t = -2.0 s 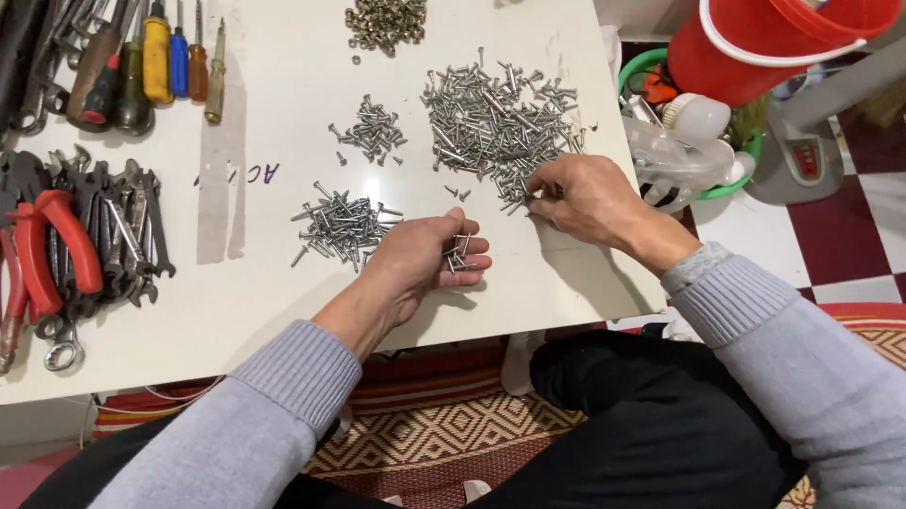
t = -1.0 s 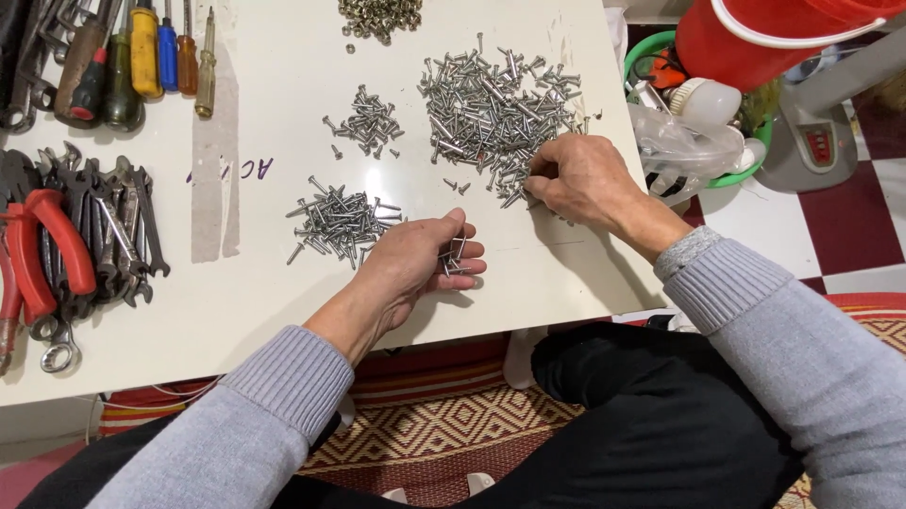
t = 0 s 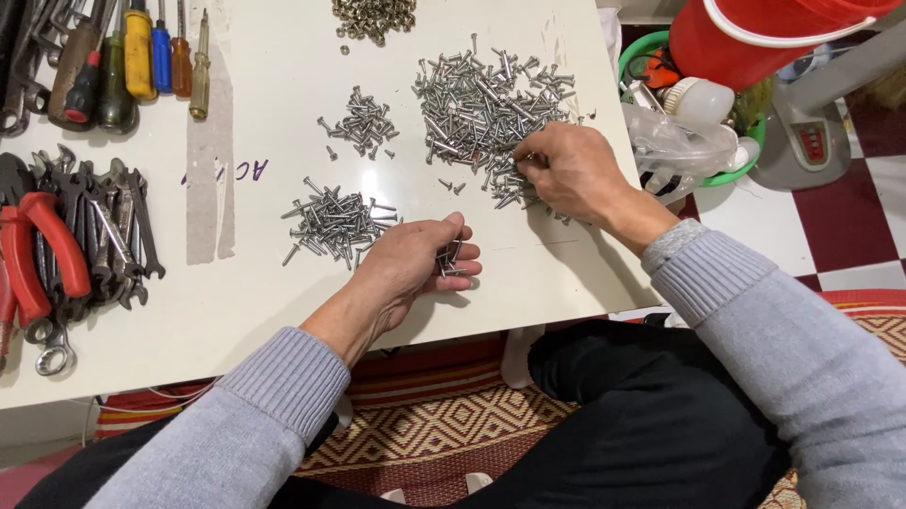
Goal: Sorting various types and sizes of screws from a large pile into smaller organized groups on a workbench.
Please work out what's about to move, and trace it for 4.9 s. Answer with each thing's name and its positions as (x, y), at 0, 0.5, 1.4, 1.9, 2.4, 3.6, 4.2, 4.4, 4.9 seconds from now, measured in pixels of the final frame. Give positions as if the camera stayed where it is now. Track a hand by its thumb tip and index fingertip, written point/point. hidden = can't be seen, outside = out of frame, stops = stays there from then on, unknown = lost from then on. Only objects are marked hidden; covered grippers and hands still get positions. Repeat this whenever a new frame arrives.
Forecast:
handful of long silver screws: (447, 259) (448, 259) (450, 263) (451, 263) (450, 265) (442, 258) (439, 248) (438, 239) (436, 234)
left hand: (459, 213)/(468, 239) (459, 214)/(469, 239) (463, 219)/(470, 242) (463, 220)/(470, 242) (463, 222)/(469, 245) (432, 193)/(462, 235) (422, 184)/(459, 225) (405, 171)/(455, 211) (404, 166)/(454, 204)
right hand: (525, 163)/(513, 156) (518, 169)/(507, 162) (516, 175)/(511, 169) (518, 175)/(514, 172) (515, 175)/(507, 174) (510, 182)/(514, 178) (499, 179)/(503, 183) (474, 209)/(483, 211) (451, 234)/(459, 226)

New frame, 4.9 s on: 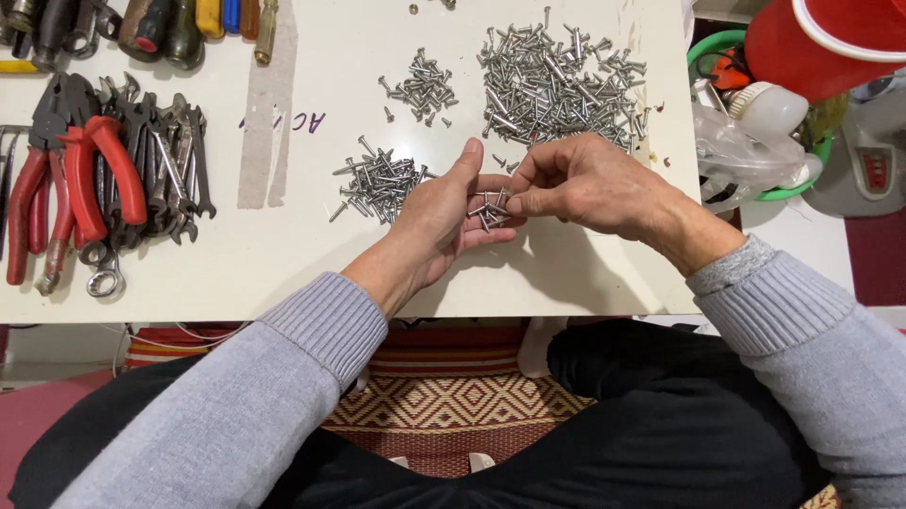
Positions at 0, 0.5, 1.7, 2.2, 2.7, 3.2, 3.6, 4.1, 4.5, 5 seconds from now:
handful of long silver screws: (490, 211) (475, 186) (386, 165) hidden hidden hidden hidden hidden hidden hidden
small pile of short silver screws: (422, 89) (422, 89) (422, 89) (422, 89) (422, 89) (424, 87) (433, 88) (420, 79) (410, 72) (397, 62)
left hand: (471, 135)/(510, 183) (491, 191)/(501, 177) (386, 172)/(399, 160) (385, 123)/(385, 107) (380, 111)/(372, 110) (421, 129)/(390, 116) (440, 128)/(442, 64) (449, 123)/(466, 98) (432, 96)/(437, 91) (402, 98)/(399, 32)
right hand: (508, 211)/(515, 204) (561, 163)/(548, 168) (596, 193)/(586, 183) (593, 185)/(592, 174) (595, 188)/(597, 185) (593, 192)/(594, 185) (604, 195)/(601, 193) stops

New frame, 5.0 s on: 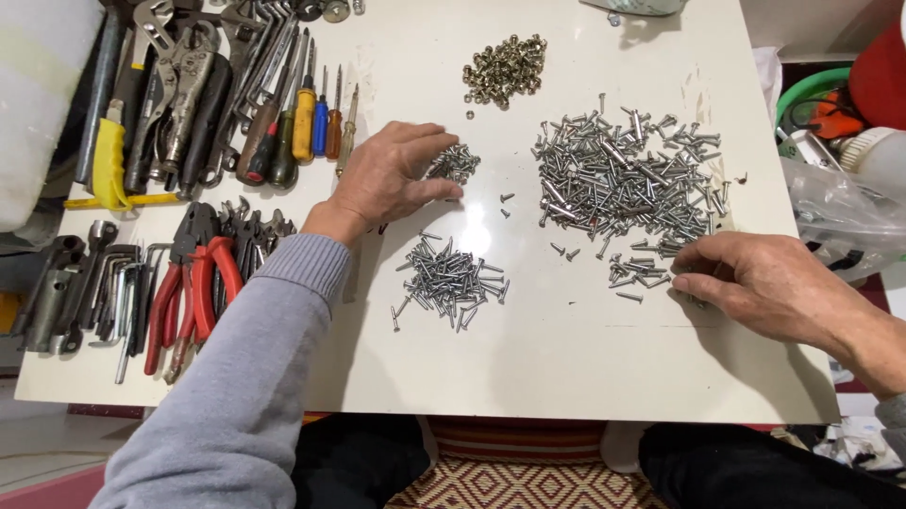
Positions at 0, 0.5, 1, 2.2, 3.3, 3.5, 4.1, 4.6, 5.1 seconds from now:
left hand: (460, 194)/(456, 136) (455, 195)/(448, 140) (524, 197)/(506, 185) (537, 225)/(525, 223) (522, 212)/(521, 206) (538, 219)/(536, 216) (548, 213)/(541, 212) (520, 220)/(543, 238) (498, 261)/(514, 260)
right hand: (676, 280)/(675, 275) (676, 279)/(674, 269) (678, 279)/(674, 272) (670, 254)/(662, 251) (569, 200)/(573, 204) (581, 203)/(571, 205) (567, 202)/(573, 203) (546, 233)/(535, 223) (561, 251)/(564, 244)

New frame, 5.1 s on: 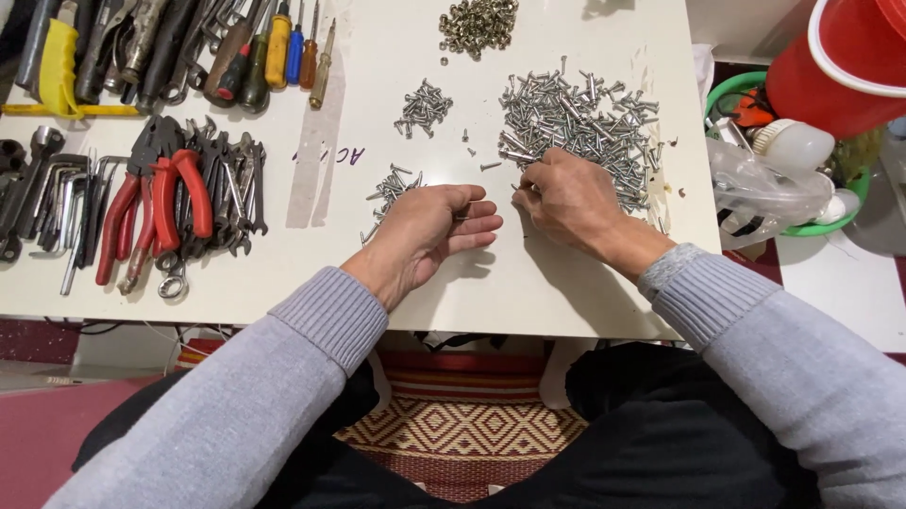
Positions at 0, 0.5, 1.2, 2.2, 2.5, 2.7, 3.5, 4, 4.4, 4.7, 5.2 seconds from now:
few short silver screws: (475, 202) (464, 215) (476, 217) (468, 229) (464, 230) (458, 223) (383, 160) (454, 208) (464, 215) (454, 209) (451, 214)
left hand: (468, 188)/(481, 196) (453, 166)/(486, 198) (471, 174)/(493, 201) (468, 192)/(484, 209) (463, 198)/(479, 209) (454, 192)/(471, 202) (377, 143)/(393, 129) (452, 172)/(472, 181) (466, 173)/(482, 190) (448, 161)/(475, 185) (452, 177)/(470, 190)
right hand: (523, 195)/(526, 190) (499, 192)/(503, 190) (549, 192)/(545, 190) (513, 166)/(506, 162) (508, 160)/(513, 162) (510, 158)/(514, 169) (507, 185)/(503, 183) (586, 245)/(576, 239) (584, 238)/(580, 229) (581, 238)/(581, 230) (582, 237)/(588, 236)

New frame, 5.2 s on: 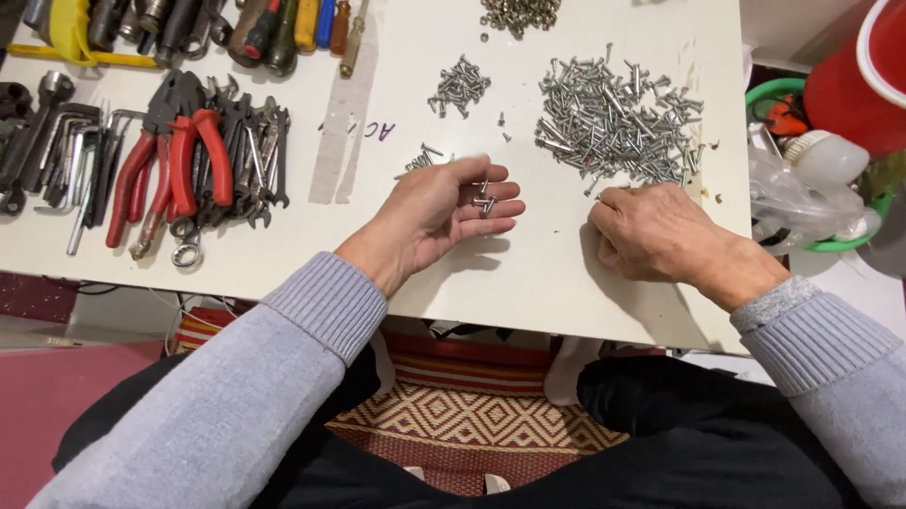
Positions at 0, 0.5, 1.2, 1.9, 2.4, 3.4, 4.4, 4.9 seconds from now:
few short silver screws: (483, 199) hidden hidden (415, 120) hidden hidden hidden hidden
left hand: (490, 160)/(503, 176) (489, 196)/(497, 181) (427, 156)/(444, 139) (418, 127)/(422, 105) (445, 96)/(473, 91) (516, 122)/(512, 110) (541, 161)/(544, 154) (592, 220)/(599, 207)
right hand: (611, 234)/(618, 233) (519, 159)/(529, 164) (481, 154)/(491, 161) (502, 175)/(505, 178) (655, 221)/(658, 209) (685, 229)/(683, 216) (646, 219)/(632, 199) (640, 221)/(628, 213)

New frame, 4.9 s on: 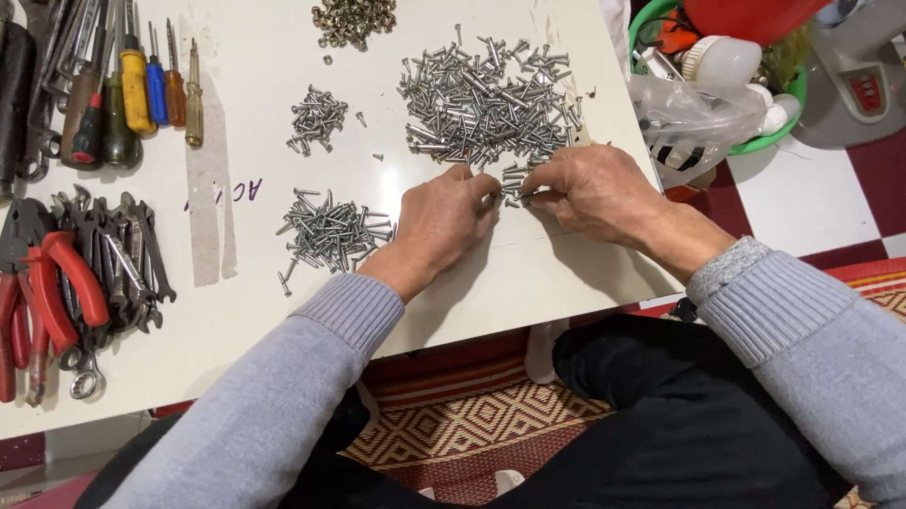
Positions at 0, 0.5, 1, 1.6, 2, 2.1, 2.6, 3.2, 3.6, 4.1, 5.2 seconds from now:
left hand: (490, 211)/(494, 195) (502, 210)/(493, 196) (483, 204)/(488, 197) (492, 214)/(503, 206) (494, 223)/(500, 219) (494, 222)/(499, 218) (479, 195)/(492, 194) (458, 161)/(494, 199) (455, 171)/(477, 201) (450, 164)/(478, 200) (478, 196)/(491, 205)
right hand: (534, 198)/(522, 194) (518, 212)/(517, 201) (512, 207)/(510, 204) (529, 189)/(538, 186) (550, 185)/(543, 183) (555, 187)/(547, 184) (544, 184)/(538, 182) (493, 191)/(487, 192) (507, 193)/(500, 190) (480, 200)/(486, 201) (557, 203)/(549, 197)

